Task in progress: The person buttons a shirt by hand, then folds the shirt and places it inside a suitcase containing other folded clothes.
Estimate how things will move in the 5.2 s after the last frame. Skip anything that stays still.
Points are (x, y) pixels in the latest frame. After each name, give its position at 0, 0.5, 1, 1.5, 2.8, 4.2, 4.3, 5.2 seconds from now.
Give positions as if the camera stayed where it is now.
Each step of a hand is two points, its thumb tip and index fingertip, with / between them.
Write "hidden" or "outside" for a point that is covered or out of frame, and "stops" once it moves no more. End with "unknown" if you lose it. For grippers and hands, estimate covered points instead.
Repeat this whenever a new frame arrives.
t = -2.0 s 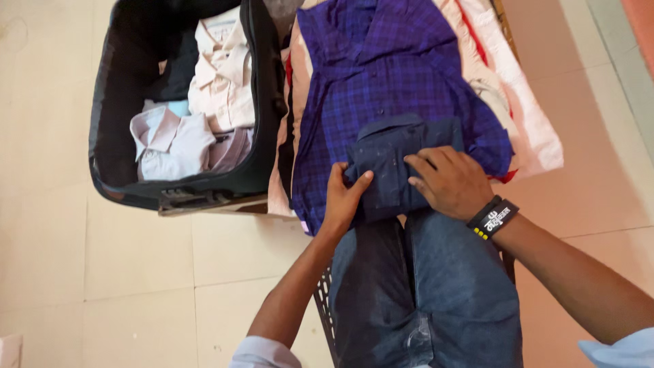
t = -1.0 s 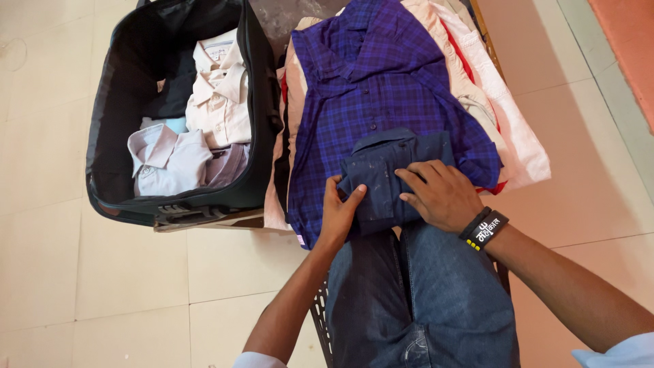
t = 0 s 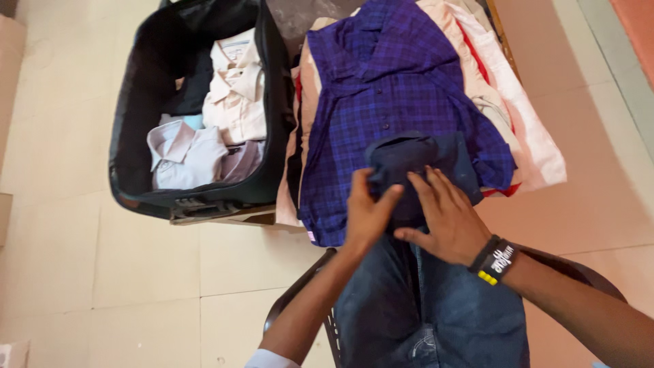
folded navy blue shirt: (417, 176) (404, 151) (417, 173) (416, 166) (417, 171) (230, 55) (230, 54) (221, 46)
left hand: (398, 185)/(378, 169) (451, 154)/(435, 128) (371, 196)/(362, 191) (396, 181)/(399, 174) (390, 189)/(372, 181) (192, 49)/(177, 38) (190, 46)/(178, 42) (244, 79)/(204, 27)
right hand: (399, 232)/(416, 171) (485, 163)/(433, 149) (461, 155)/(467, 145) (445, 165)/(420, 146) (443, 162)/(465, 129) (259, 50)/(273, 16) (255, 49)/(269, 21) (240, 80)/(247, 44)

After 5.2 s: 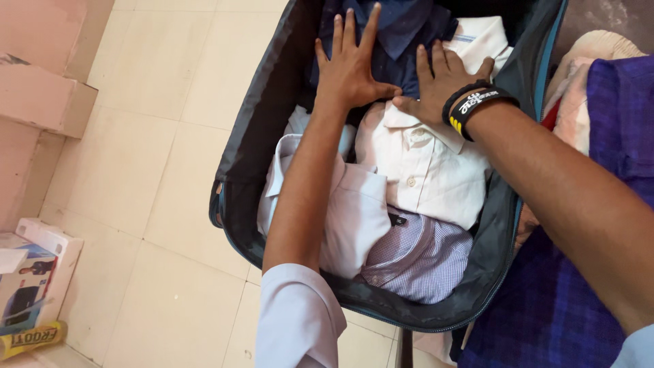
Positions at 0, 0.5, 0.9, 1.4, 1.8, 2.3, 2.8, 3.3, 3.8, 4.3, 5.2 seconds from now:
folded navy blue shirt: (386, 43) (384, 43) (386, 35) (360, 86) (360, 86) (360, 86) (360, 86) (360, 86) (360, 86) hidden hidden
purple plaid shirt: (582, 261) (582, 261) (582, 261) (582, 261) (609, 269) (644, 256) (652, 283) outside outside (652, 308) (639, 363)
left hand: (396, 96)/(373, 7) (390, 92)/(363, 11) (388, 92)/(345, 12) (487, 294)/(493, 228) outside/(504, 341) outside outside outside outside outside outside
right hand: (395, 102)/(421, 46) (405, 86)/(427, 54) (402, 99)/(413, 64) (519, 204)/(515, 175) outside outside outside outside outside outside outside

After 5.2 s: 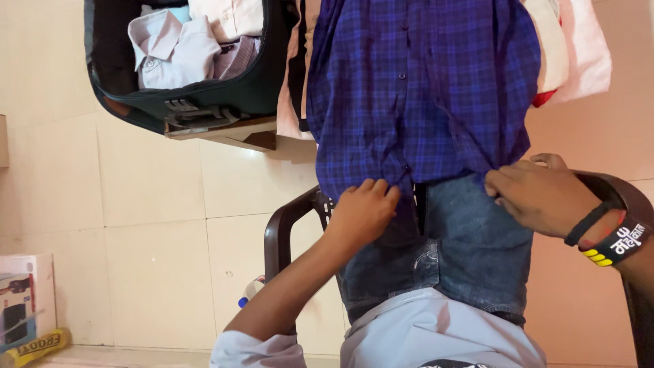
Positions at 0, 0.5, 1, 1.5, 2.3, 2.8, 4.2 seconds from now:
left hand: (392, 211)/(389, 199) (403, 213)/(394, 209) (408, 167)/(396, 160) (401, 168)/(394, 162) (415, 145)/(411, 150) (414, 145)/(414, 150) (417, 152)/(414, 150)
right hand: (495, 200)/(492, 190) (481, 223)/(479, 206) (451, 180)/(467, 170) (430, 154)/(453, 136) (431, 137)/(432, 133) (432, 139)/(426, 128) (430, 141)/(425, 135)

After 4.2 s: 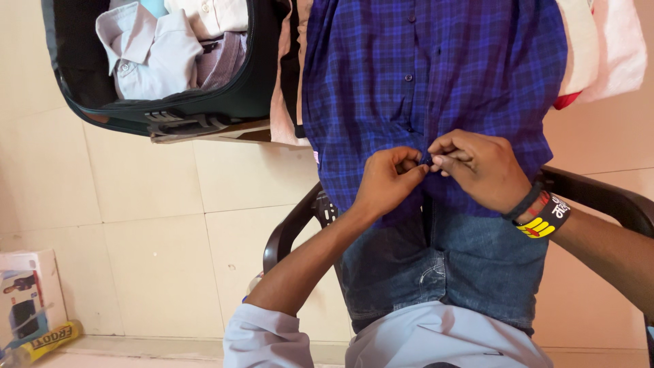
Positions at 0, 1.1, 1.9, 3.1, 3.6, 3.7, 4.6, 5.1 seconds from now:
purple plaid shirt: (431, 82) (432, 82) (437, 83) (439, 95) (438, 92) (437, 92) (430, 92) (430, 91)
left hand: (425, 168)/(422, 164) (424, 164)/(422, 166) (335, 183)/(319, 169) (411, 147)/(398, 144) (413, 151)/(410, 146) (407, 142)/(406, 135) (416, 147)/(413, 146) (419, 149)/(416, 148)
right hand: (439, 158)/(434, 150) (434, 165)/(435, 155) (571, 156)/(558, 146) (438, 131)/(454, 133) (452, 139)/(463, 136) (447, 139)/(459, 132) (432, 151)/(430, 141) (430, 153)/(429, 141)

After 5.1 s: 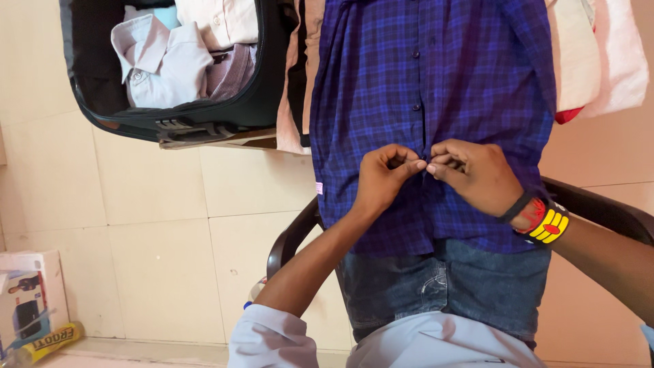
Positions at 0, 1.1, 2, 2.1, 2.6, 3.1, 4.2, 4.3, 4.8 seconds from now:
purple plaid shirt: (433, 106) (432, 108) (431, 113) (430, 114) (432, 140) (434, 153) (434, 153) (433, 153) (435, 146)
left hand: (422, 162)/(419, 160) (415, 160)/(413, 153) (423, 233)/(406, 214) (417, 260)/(412, 229) (412, 287)/(418, 278) (412, 165)/(411, 155) (411, 159)/(402, 158) (414, 155)/(405, 156) (424, 150)/(415, 156)
right hand: (432, 166)/(432, 155) (429, 165)/(429, 154) (451, 239)/(450, 200) (461, 240)/(446, 211) (477, 282)/(474, 264) (447, 164)/(434, 147) (447, 165)/(428, 147) (439, 166)/(428, 147) (445, 166)/(434, 148)

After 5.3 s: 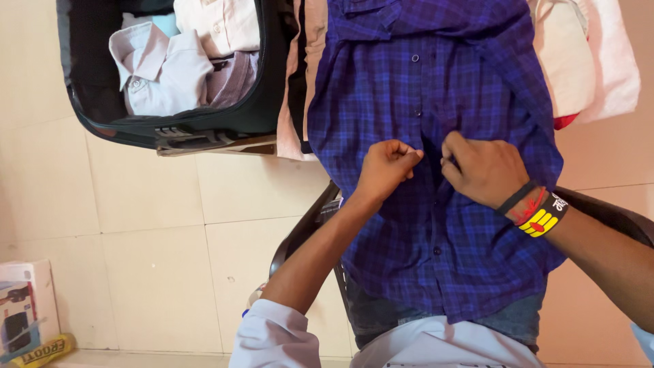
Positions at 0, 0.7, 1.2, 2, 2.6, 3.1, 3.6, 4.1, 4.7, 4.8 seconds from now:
left hand: (421, 152)/(415, 160) (418, 147)/(420, 153) (424, 147)/(426, 152) (428, 148)/(426, 152) (427, 153)/(429, 157) (429, 153)/(434, 155) (427, 151)/(432, 155) (426, 151)/(429, 158) (427, 163)/(425, 158) (428, 165)/(425, 157)
right hand: (441, 161)/(451, 149) (444, 149)/(456, 123) (437, 156)/(446, 128) (441, 157)/(441, 135) (437, 162)/(440, 136) (436, 162)/(438, 137) (435, 162)/(438, 137) (438, 160)/(438, 139) (435, 170)/(432, 154) (433, 172)/(431, 156)

